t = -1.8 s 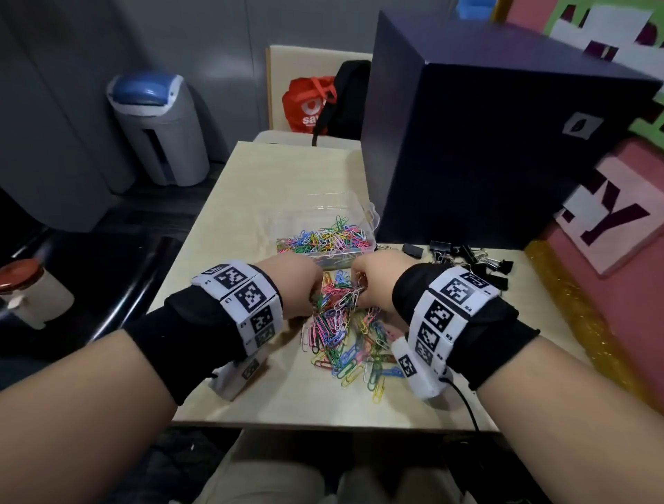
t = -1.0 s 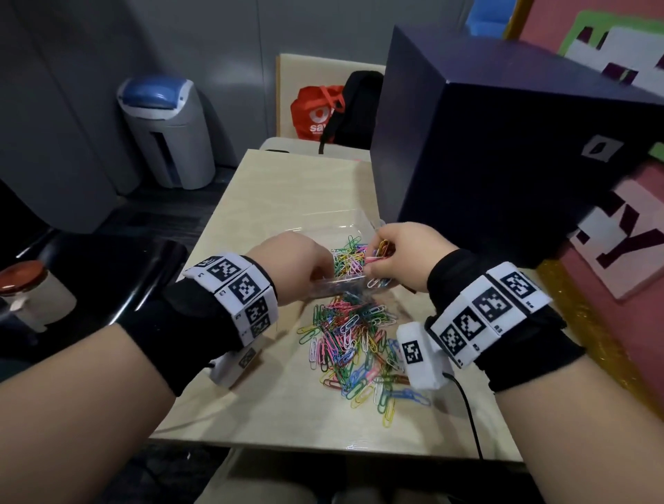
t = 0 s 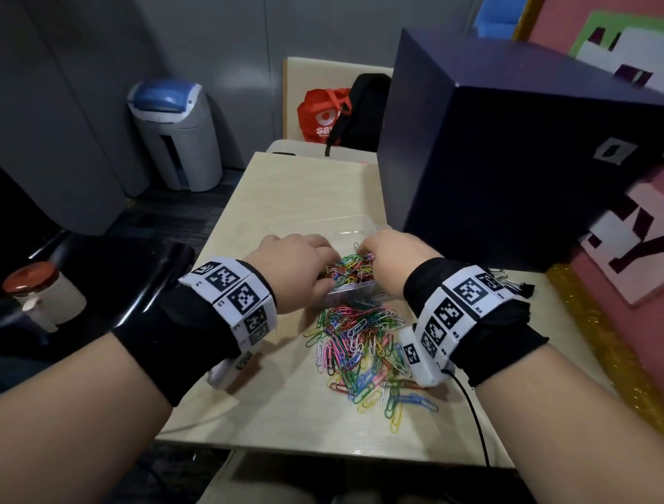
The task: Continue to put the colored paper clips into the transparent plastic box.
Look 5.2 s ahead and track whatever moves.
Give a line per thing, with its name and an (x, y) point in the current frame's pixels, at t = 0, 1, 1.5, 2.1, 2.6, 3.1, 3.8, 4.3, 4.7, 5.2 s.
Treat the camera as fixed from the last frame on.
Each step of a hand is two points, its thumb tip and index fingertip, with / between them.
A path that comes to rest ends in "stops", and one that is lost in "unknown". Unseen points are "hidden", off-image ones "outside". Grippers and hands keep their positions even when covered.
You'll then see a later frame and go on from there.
bunch of colored paper clips: (350, 269) (355, 330) (361, 306) (351, 264) (357, 338) (354, 325) (355, 255) (347, 262) (351, 332) (347, 324)
left hand: (338, 279)/(342, 257) (343, 355)/(339, 314) (341, 313)/(331, 306) (340, 264)/(342, 248) (341, 310)/(337, 302) (335, 329)/(332, 315) (339, 264)/(334, 254) (331, 277)/(335, 274) (324, 313)/(329, 303) (322, 334)/(316, 320)
right hand: (385, 264)/(358, 255) (366, 367)/(354, 297) (377, 303)/(365, 290) (379, 252)/(358, 241) (371, 313)/(383, 298) (374, 315)/(356, 297) (359, 254)/(358, 242) (380, 278)/(344, 264) (367, 297)/(363, 296) (372, 316)/(355, 306)

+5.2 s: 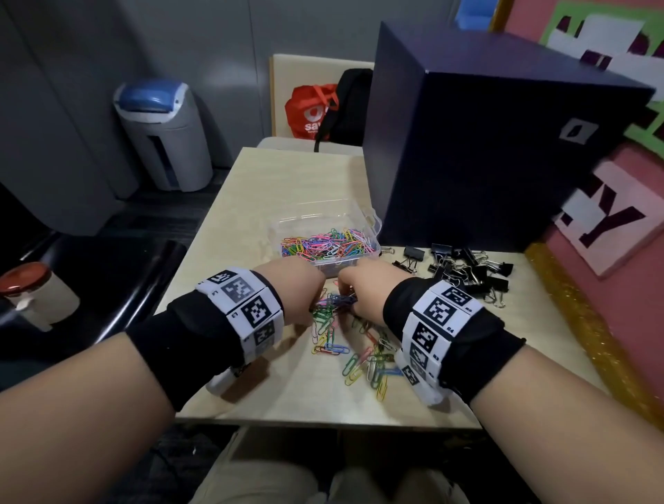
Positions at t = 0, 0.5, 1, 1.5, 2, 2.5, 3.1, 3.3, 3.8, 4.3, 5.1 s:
bunch of colored paper clips: (334, 304) (341, 251) (336, 243) (356, 326) (359, 329) (361, 327) (361, 322) (357, 323) (346, 313) (352, 292) (337, 242)
left hand: (310, 315)/(305, 303) (324, 279)/(319, 273) (319, 247)/(326, 237) (331, 292)/(337, 281) (330, 338)/(330, 301) (350, 352)/(331, 302) (344, 348)/(323, 291) (325, 353)/(316, 300) (340, 337)/(339, 285) (334, 302)/(324, 294) (323, 248)/(318, 238)
right hand: (358, 297)/(342, 289) (352, 260)/(349, 250) (364, 234)/(337, 223) (389, 269)/(377, 271) (383, 333)/(389, 308) (390, 344)/(404, 337) (392, 342)/(399, 303) (401, 359)/(401, 312) (356, 335)/(354, 283) (363, 293)/(360, 282) (355, 230)/(350, 222)

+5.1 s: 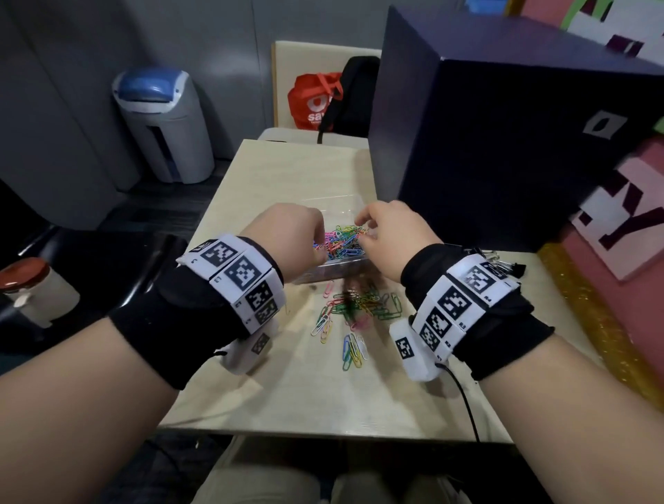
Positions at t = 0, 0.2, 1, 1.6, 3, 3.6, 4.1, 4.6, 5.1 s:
bunch of colored paper clips: (341, 242) (337, 244) (351, 303) (335, 238) (348, 250) (338, 251) stops
left hand: (327, 249)/(322, 238) (331, 324)/(321, 294) (328, 300)/(326, 305) (319, 231)/(321, 222) (329, 282)/(326, 278) (313, 312)/(315, 291) (314, 306)/(314, 303) (324, 276)/(322, 277) (323, 308)/(332, 298)
right hand: (361, 230)/(355, 221) (368, 297)/(397, 290) (371, 283)/(359, 284) (342, 232)/(339, 214) (356, 249)/(352, 248) (350, 278)/(327, 271) (380, 336)/(362, 300) (373, 290)/(373, 294) (370, 280)/(366, 284)

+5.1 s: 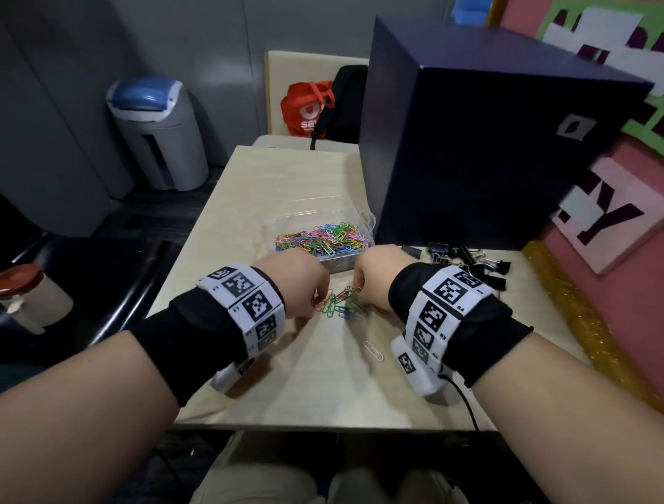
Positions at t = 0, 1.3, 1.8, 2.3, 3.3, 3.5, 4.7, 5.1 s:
left hand: (314, 306)/(324, 296) (322, 286)/(325, 282) (329, 299)/(312, 298) (306, 297)/(305, 299) (303, 301)/(304, 294) (300, 297)/(297, 300) (309, 284)/(316, 284) (299, 266)/(307, 266)
right hand: (360, 278)/(357, 282) (351, 290)/(348, 288) (343, 230)/(339, 222) (382, 354)/(374, 292) (343, 291)/(342, 293) (349, 290)/(349, 295) (345, 295)/(345, 292) (353, 300)/(363, 298)

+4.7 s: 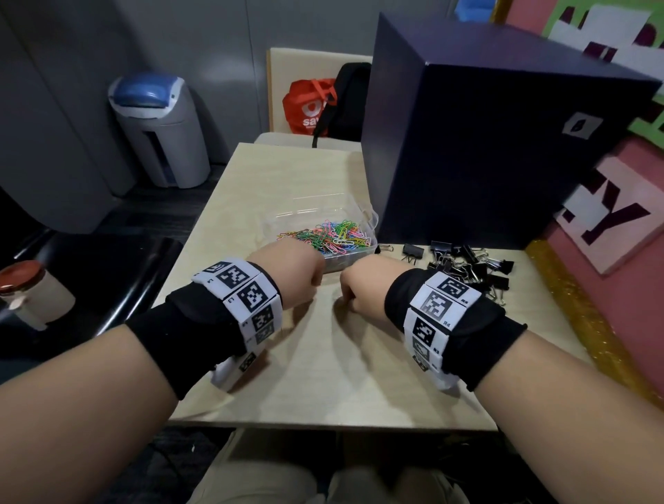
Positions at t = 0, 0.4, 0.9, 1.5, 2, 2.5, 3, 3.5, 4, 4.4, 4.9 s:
transparent plastic box: (321, 233) (323, 240) (313, 243) (319, 243) (323, 247) (311, 245) (299, 238) (307, 233) (311, 237) (314, 234) (318, 239)
bunch of colored paper clips: (332, 239) (332, 239) (332, 239) (332, 239) (331, 252) (312, 244) (302, 237) (299, 231) (297, 227) (286, 215) (300, 227)
black binder clip: (413, 251) (413, 251) (413, 251) (413, 251) (413, 251) hidden hidden hidden (402, 278) hidden hidden
left hand: (312, 282)/(319, 282) (302, 264)/(309, 264) (323, 278)/(333, 255) (336, 288)/(332, 239) (299, 273)/(298, 262) (263, 251)/(264, 256) (323, 257)/(318, 235) (334, 275)/(328, 273) (302, 262)/(298, 265) (306, 248)/(311, 249) (298, 261)/(310, 269)
right hand: (347, 293)/(347, 291) (356, 298)/(366, 296) (360, 235)/(338, 240) (363, 278)/(373, 282) (364, 293)/(381, 291) (395, 232)/(382, 239) (397, 266)/(371, 254) (389, 268)/(372, 260) (395, 253)/(389, 254) (389, 273)/(397, 281) (363, 246)/(370, 251)

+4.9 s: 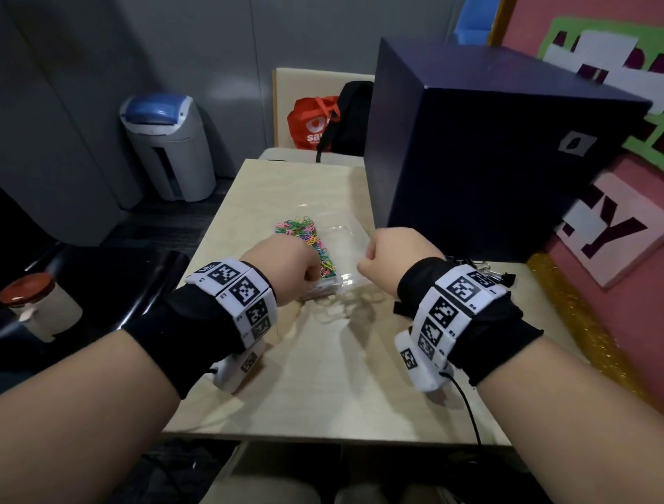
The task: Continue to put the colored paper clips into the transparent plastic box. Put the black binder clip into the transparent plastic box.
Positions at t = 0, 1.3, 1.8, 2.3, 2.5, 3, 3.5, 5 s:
transparent plastic box: (323, 253) (325, 267) (326, 279) (324, 278) (324, 277) (325, 280) (323, 281) (317, 287)
bunch of colored paper clips: (307, 243) (313, 237) (332, 249) (330, 247) (328, 247) (329, 248) (327, 250) (315, 259)
left hand: (303, 274)/(314, 282) (309, 292)/(309, 297) (314, 295)/(312, 288) (323, 265)/(328, 256) (324, 268)/(330, 259) (325, 266)/(331, 264) (323, 267)/(332, 263) (257, 268)/(281, 269)
right hand: (367, 259)/(373, 264) (426, 293)/(436, 285) (378, 256)/(371, 260) (378, 296)/(363, 284) (376, 296)/(360, 284) (374, 290)/(359, 267) (372, 289)/(359, 266) (375, 278)/(355, 261)

